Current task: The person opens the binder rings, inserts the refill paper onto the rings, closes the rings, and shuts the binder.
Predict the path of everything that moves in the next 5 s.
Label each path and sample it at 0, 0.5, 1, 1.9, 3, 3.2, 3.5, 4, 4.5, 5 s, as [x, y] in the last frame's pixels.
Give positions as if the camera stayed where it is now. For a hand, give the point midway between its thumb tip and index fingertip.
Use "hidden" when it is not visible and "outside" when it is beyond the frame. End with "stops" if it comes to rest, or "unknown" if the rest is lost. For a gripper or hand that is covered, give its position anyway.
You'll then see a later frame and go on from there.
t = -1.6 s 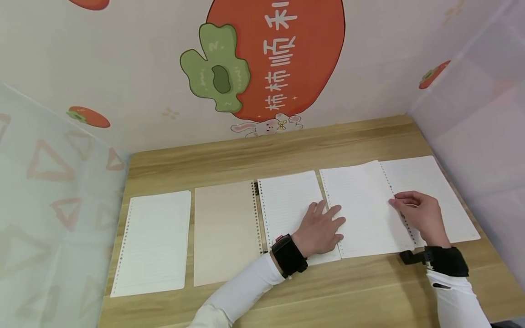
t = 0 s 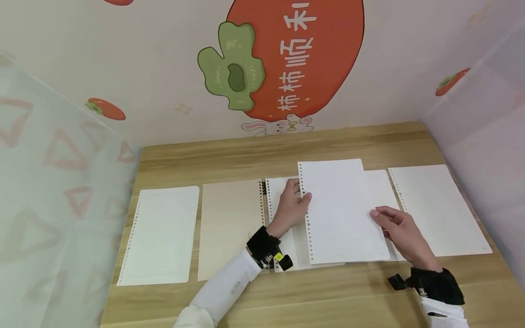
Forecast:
white loose-leaf sheet: [340, 210] [315, 213] [305, 216] [303, 218] stops
left hand: [304, 187] [276, 190] [262, 198] [262, 229] [276, 262] [275, 263] [276, 264] [275, 263] [281, 244] [329, 233]
right hand: [368, 213] [341, 226] [330, 226] [328, 230] [328, 231] [328, 233] [331, 240] [339, 239] [375, 213] [390, 211]

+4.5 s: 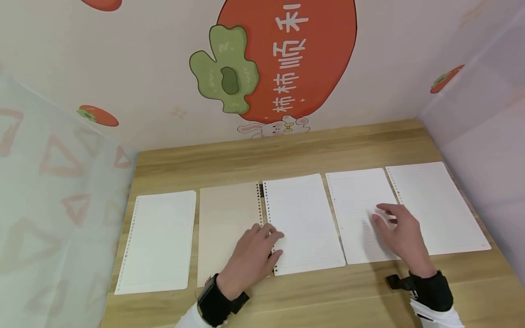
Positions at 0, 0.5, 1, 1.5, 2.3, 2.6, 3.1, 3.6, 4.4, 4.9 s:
white loose-leaf sheet: [368, 214] [368, 214] [368, 214] [368, 213] [370, 213] [371, 213] [378, 207] [362, 212] [319, 211] [305, 216]
left hand: [279, 247] [327, 234] [341, 239] [340, 239] [341, 238] [340, 236] [337, 214] [319, 190] [280, 189] [261, 193]
right hand: [374, 213] [389, 210] [390, 210] [394, 207] [399, 215] [402, 213] [408, 210] [392, 212] [351, 228] [336, 230]

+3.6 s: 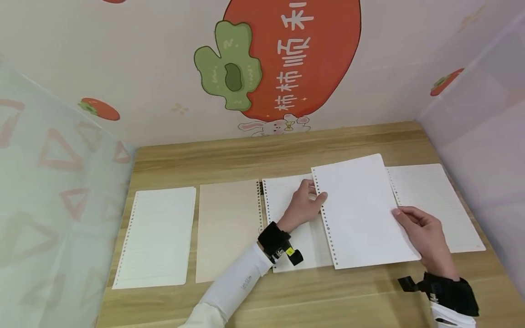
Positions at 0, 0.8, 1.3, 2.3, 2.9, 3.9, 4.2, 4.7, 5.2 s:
white loose-leaf sheet: [361, 211] [319, 209] [305, 215] [303, 218] [301, 220] stops
left hand: [319, 189] [280, 187] [261, 191] [267, 198] [268, 201] [272, 242] [273, 253] stops
right hand: [391, 212] [350, 227] [335, 229] [332, 232] [330, 239] [331, 255] stops

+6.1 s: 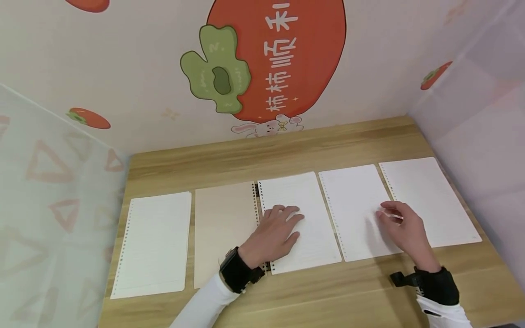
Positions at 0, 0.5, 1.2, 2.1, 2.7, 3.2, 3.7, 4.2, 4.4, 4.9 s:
white loose-leaf sheet: [362, 211] [362, 211] [360, 210] [364, 208] [368, 207] [371, 202] [351, 212] [324, 211] [316, 212] [304, 216]
left hand: [298, 227] [335, 225] [337, 226] [337, 225] [333, 215] [319, 191] [311, 189] [286, 186] [277, 189] [256, 195]
right hand: [378, 211] [386, 204] [390, 199] [390, 204] [397, 203] [398, 204] [379, 211] [351, 223] [343, 222] [329, 224]

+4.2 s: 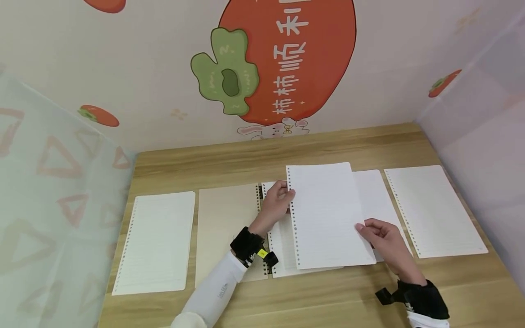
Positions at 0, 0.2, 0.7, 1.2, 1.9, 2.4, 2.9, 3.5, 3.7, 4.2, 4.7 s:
white loose-leaf sheet: [328, 215] [320, 217] [308, 220] [303, 223] stops
left hand: [290, 189] [282, 192] [260, 197] [259, 203] [264, 203] [265, 204] [265, 204] [273, 236] [275, 257] [274, 266] [276, 269]
right hand: [355, 228] [347, 228] [333, 229] [326, 233] [326, 232] [325, 232] [328, 247] [330, 256] stops

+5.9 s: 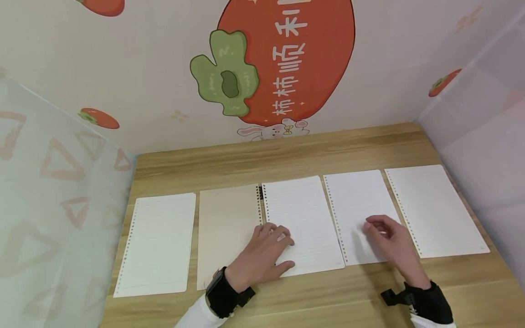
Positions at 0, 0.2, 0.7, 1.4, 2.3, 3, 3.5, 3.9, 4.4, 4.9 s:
white loose-leaf sheet: [365, 216] [365, 216] [365, 216] [365, 216] [369, 215] [373, 213] [371, 213] [347, 219] [320, 218] [310, 219]
left hand: [290, 257] [308, 248] [339, 234] [342, 236] [341, 237] [342, 223] [324, 194] [309, 193] [281, 192] [260, 198]
right hand: [364, 224] [380, 214] [392, 209] [397, 205] [396, 206] [399, 213] [393, 217] [367, 221] [347, 228] [336, 230]

